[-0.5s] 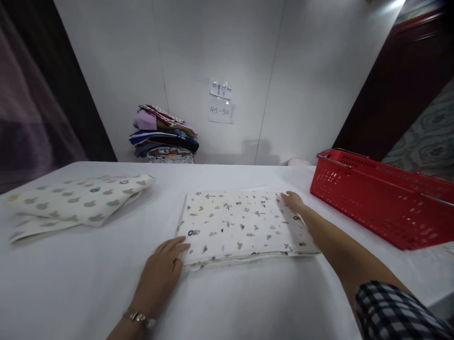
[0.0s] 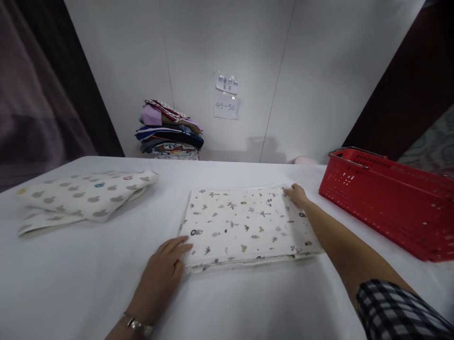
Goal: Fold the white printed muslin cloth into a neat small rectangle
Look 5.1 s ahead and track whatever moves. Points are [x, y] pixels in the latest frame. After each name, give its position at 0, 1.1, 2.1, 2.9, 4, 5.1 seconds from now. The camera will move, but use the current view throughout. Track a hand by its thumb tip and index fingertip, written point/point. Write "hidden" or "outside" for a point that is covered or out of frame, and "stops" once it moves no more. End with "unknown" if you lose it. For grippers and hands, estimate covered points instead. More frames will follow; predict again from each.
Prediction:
left hand: [178, 260]/[192, 248] [182, 257]/[193, 245] [183, 256]/[193, 244] [182, 258]/[193, 246] [257, 260]/[256, 262] [256, 258]/[257, 255]

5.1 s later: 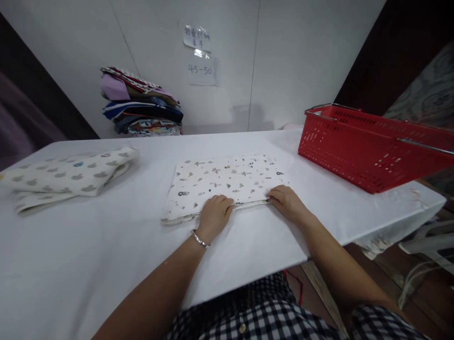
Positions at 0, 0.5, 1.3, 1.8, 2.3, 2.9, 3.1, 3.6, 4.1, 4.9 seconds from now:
right hand: [270, 199]/[266, 196] [272, 195]/[268, 198] [271, 199]/[268, 201] [277, 200]/[273, 201] [272, 201]/[268, 199] [279, 199]/[272, 196] [292, 196]/[286, 195] [284, 198]/[279, 197] [287, 199]/[280, 198] [271, 202]/[266, 201]

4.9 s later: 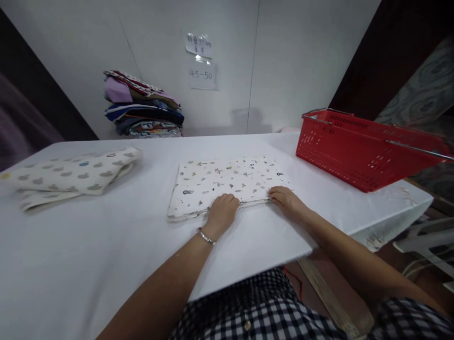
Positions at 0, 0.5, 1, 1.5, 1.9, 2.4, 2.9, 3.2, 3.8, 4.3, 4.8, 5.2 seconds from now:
left hand: [238, 204]/[237, 207] [238, 206]/[238, 208] [222, 212]/[224, 217] [159, 218]/[163, 220] [171, 216]/[168, 224] [172, 204]/[167, 206] [181, 194]/[174, 195] [181, 188]/[171, 187] [177, 186]/[166, 188] [172, 186]/[169, 189] stops
right hand: [272, 199]/[268, 199] [253, 212]/[245, 199] [248, 222]/[239, 206] [248, 222]/[240, 206] [218, 227]/[206, 210] [206, 236]/[197, 219] [205, 236]/[196, 216] [204, 236]/[197, 214] [218, 209]/[211, 193] unknown

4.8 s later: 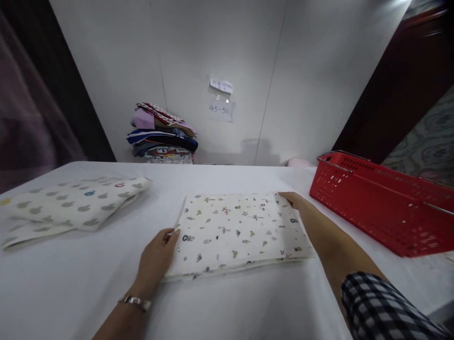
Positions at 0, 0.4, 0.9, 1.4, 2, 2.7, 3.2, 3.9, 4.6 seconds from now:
right hand: [278, 194]/[279, 198] [278, 194]/[281, 193] [254, 195]/[254, 188] [224, 206]/[225, 196] [189, 211]/[191, 200] [178, 212]/[184, 200] [200, 208]/[206, 198] [216, 209]/[223, 198] [243, 210]/[248, 201]

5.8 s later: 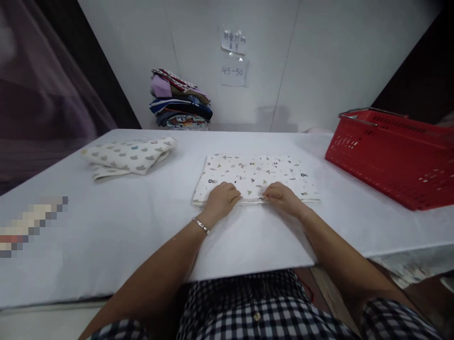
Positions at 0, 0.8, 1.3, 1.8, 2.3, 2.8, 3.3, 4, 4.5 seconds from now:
left hand: [240, 195]/[239, 198] [244, 201]/[243, 200] [244, 199]/[241, 202] [245, 201]/[241, 204] [246, 203]/[243, 202] [245, 201]/[241, 203] [245, 203]/[244, 201] [227, 204]/[227, 200] [214, 203]/[216, 201]
right hand: [265, 198]/[262, 198] [262, 200]/[258, 199] [263, 197]/[260, 199] [262, 200]/[260, 202] [263, 200]/[259, 201] [262, 199]/[260, 201] [262, 203]/[260, 203] [258, 203]/[256, 203] [257, 204]/[254, 201]

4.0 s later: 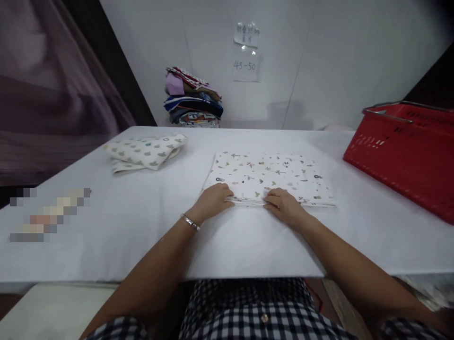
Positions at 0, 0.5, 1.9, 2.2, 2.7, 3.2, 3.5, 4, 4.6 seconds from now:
left hand: [233, 203]/[234, 199] [220, 201]/[222, 199] [219, 198]/[217, 202] [220, 201]/[218, 202] [218, 199]/[216, 203] [217, 202]/[217, 205] [213, 204]/[215, 200] [208, 201]/[212, 203] [200, 204]/[208, 203]
right hand: [266, 204]/[263, 203] [265, 205]/[262, 202] [234, 200]/[235, 204] [236, 198]/[236, 202] [233, 202]/[234, 202] [232, 203]/[235, 205] stops

